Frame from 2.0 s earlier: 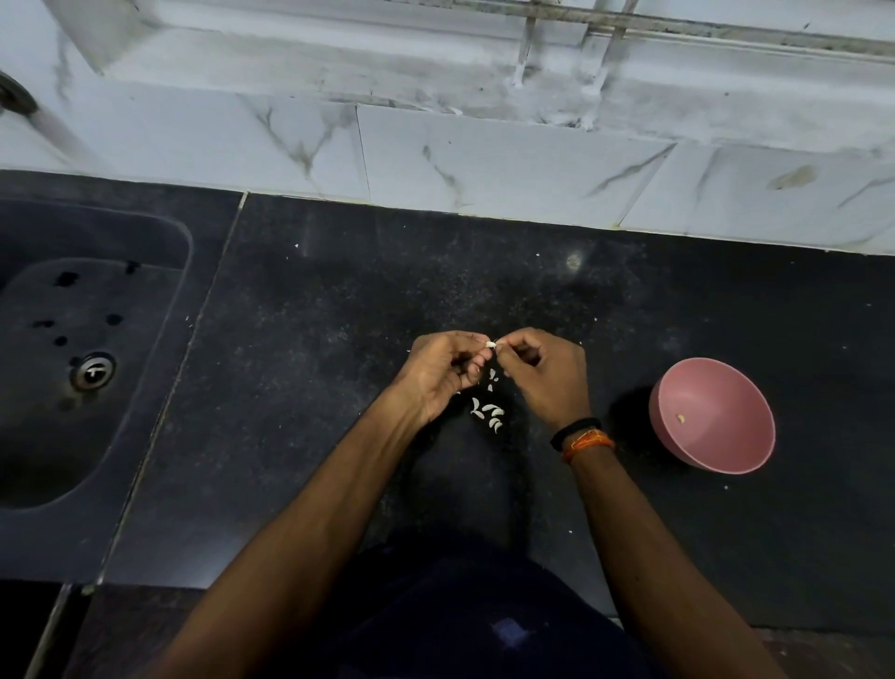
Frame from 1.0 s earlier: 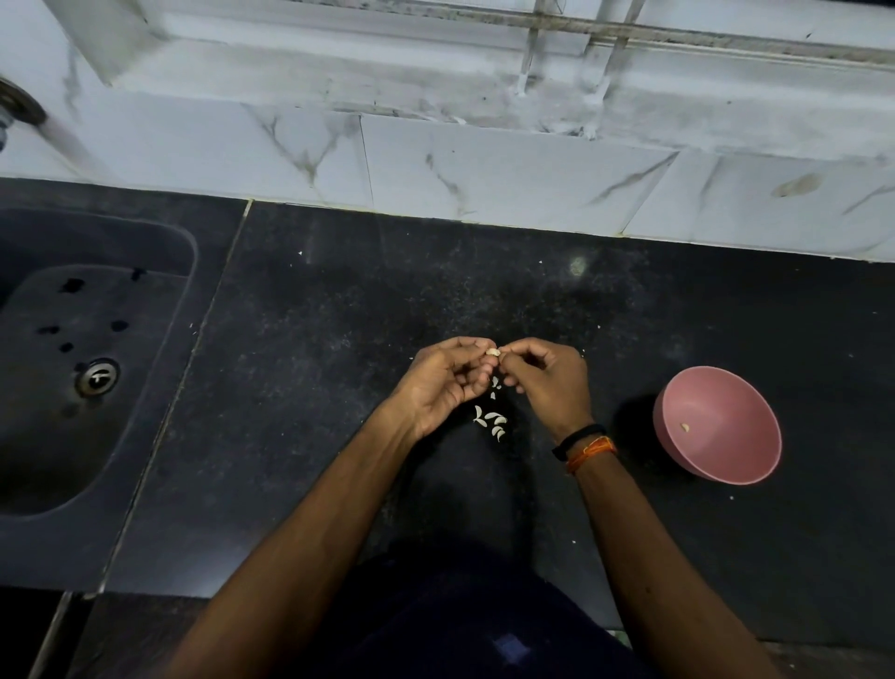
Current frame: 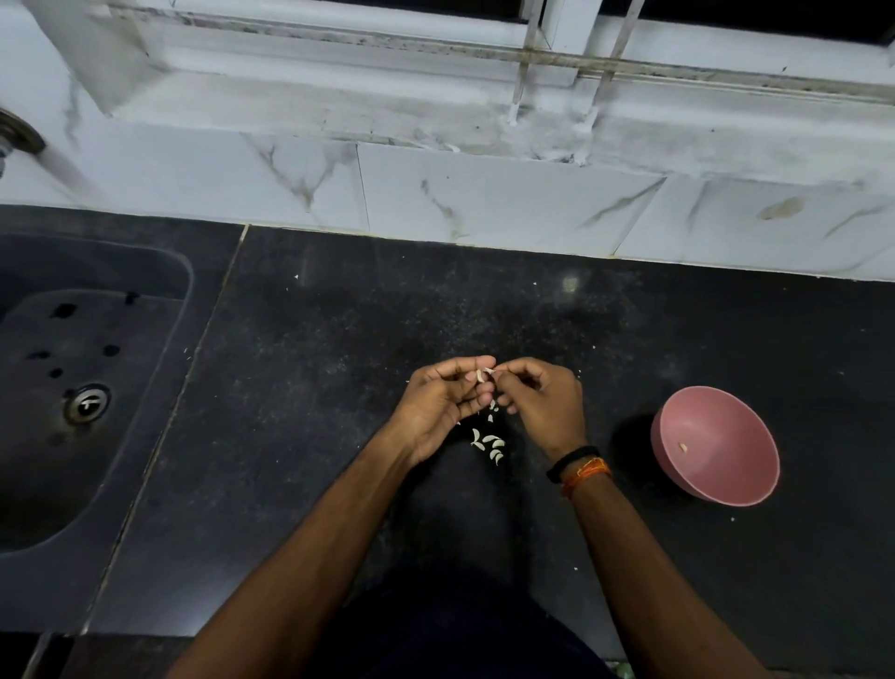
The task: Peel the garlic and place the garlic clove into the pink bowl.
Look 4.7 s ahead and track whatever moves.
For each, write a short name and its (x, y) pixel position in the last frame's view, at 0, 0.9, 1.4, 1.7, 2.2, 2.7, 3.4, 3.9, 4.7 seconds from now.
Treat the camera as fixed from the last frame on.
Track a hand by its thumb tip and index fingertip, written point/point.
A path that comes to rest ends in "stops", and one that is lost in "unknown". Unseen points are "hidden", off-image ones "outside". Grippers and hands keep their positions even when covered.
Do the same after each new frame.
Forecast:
small garlic clove: (482, 375) (479, 378) (482, 368) (484, 372) (481, 375) (486, 374) (558, 373) (611, 400) (700, 444)
left hand: (476, 384)/(491, 366) (472, 383)/(480, 370) (475, 376)/(480, 362) (480, 377)/(482, 368) (480, 379)/(484, 368) (483, 385)/(479, 372) (549, 376)/(565, 371) (676, 429)/(681, 418) (509, 392)/(510, 379)
right hand: (502, 374)/(493, 375) (491, 385)/(484, 379) (485, 376)/(486, 364) (489, 379)/(488, 369) (487, 382)/(488, 371) (494, 380)/(490, 378) (565, 381)/(559, 380) (700, 439)/(696, 445) (538, 407)/(532, 402)

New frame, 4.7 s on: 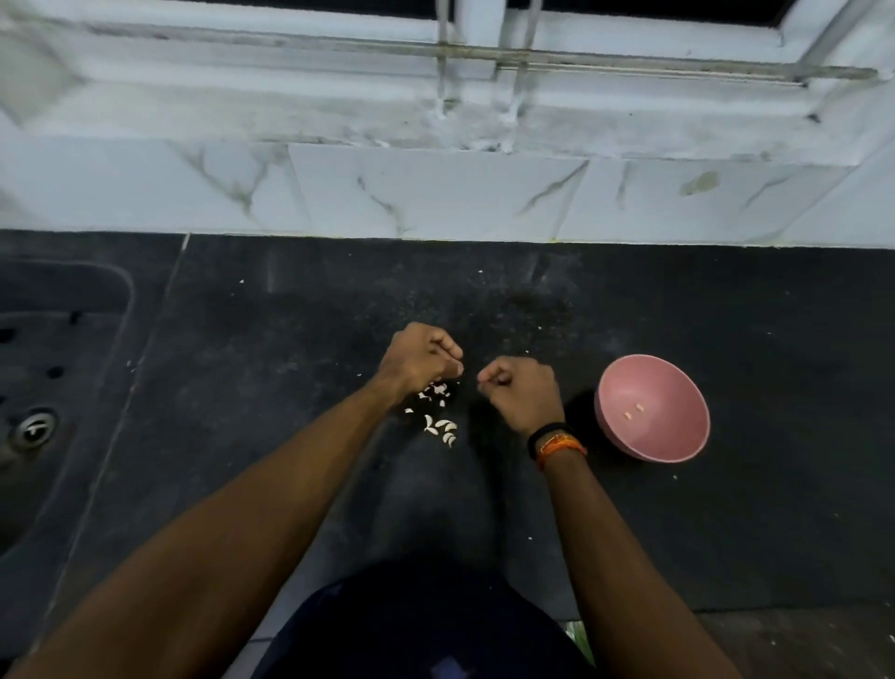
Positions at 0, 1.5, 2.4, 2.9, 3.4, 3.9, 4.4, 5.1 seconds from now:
small garlic clove: (428, 421) (426, 381) (423, 372) (427, 377) (425, 379) (424, 365) stops
left hand: (454, 376)/(453, 363) (426, 396)/(429, 385) (423, 382)/(425, 377) (420, 386)/(425, 383) (421, 384)/(427, 381) (422, 374)/(426, 364) stops
right hand: (482, 388)/(476, 384) (431, 381)/(427, 377) (434, 371)/(427, 371) (435, 373)/(429, 375) (437, 378)/(431, 377) (437, 368)/(428, 369) stops

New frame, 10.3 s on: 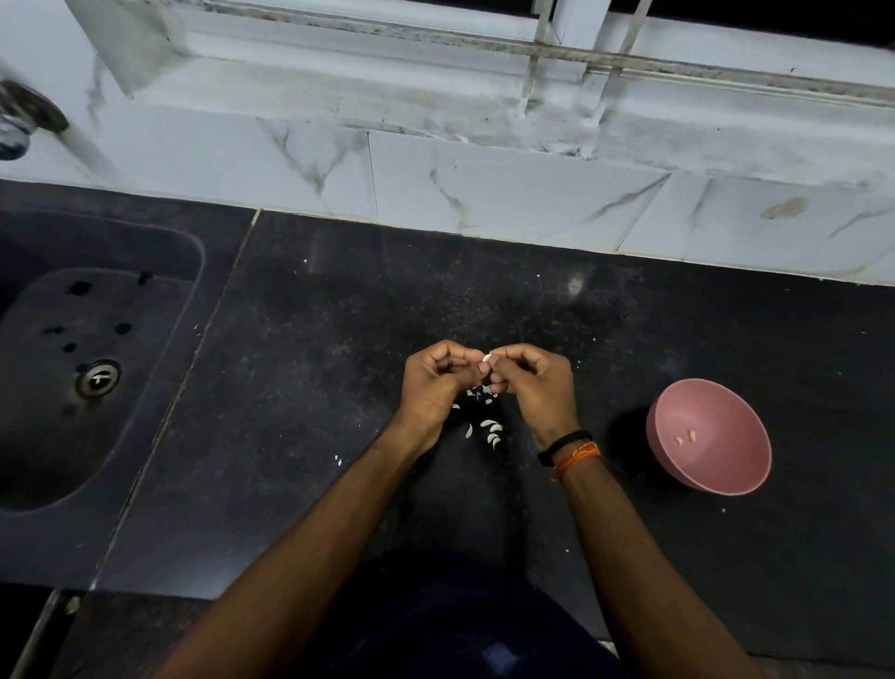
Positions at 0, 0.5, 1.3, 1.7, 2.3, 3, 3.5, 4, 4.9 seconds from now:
right hand: (496, 361)/(490, 359) (502, 362)/(493, 358) (500, 369)/(491, 367) (498, 370)/(490, 368) (496, 377)/(488, 383) (501, 369)/(491, 366) (495, 363)/(489, 364) (493, 364)/(490, 367) (501, 369)/(495, 371)

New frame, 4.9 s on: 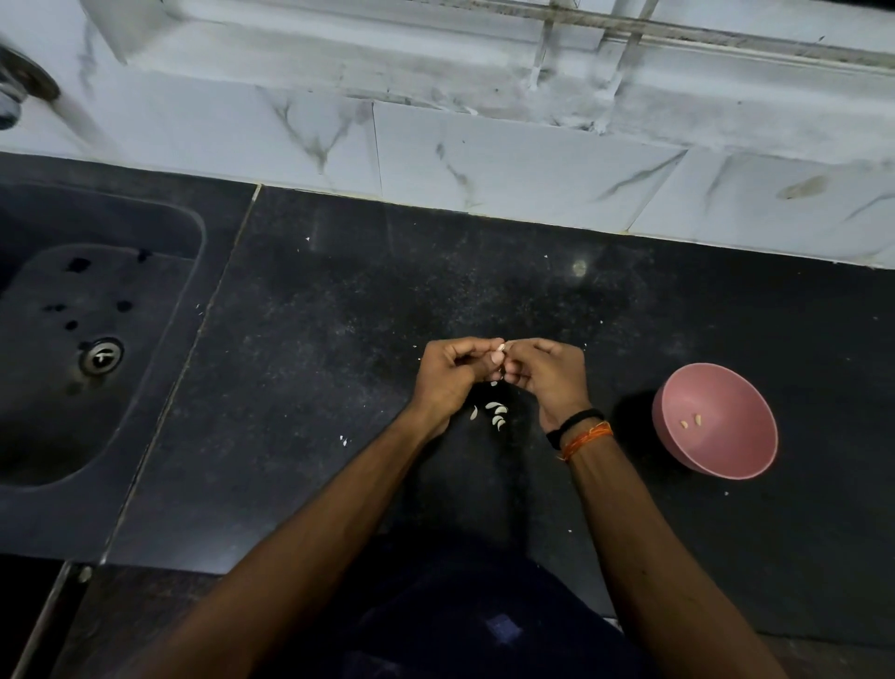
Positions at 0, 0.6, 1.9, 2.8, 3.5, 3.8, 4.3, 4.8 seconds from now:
small garlic clove: (501, 347) (490, 346) (479, 340) (491, 353) (492, 358) (492, 358) (490, 351) (480, 343)
left hand: (497, 360)/(499, 348) (487, 353)/(490, 344) (479, 354)/(483, 338) (485, 357)/(489, 355) (483, 355)/(490, 355) (483, 355)/(491, 353) (481, 359)/(491, 348) (477, 355)/(483, 341)

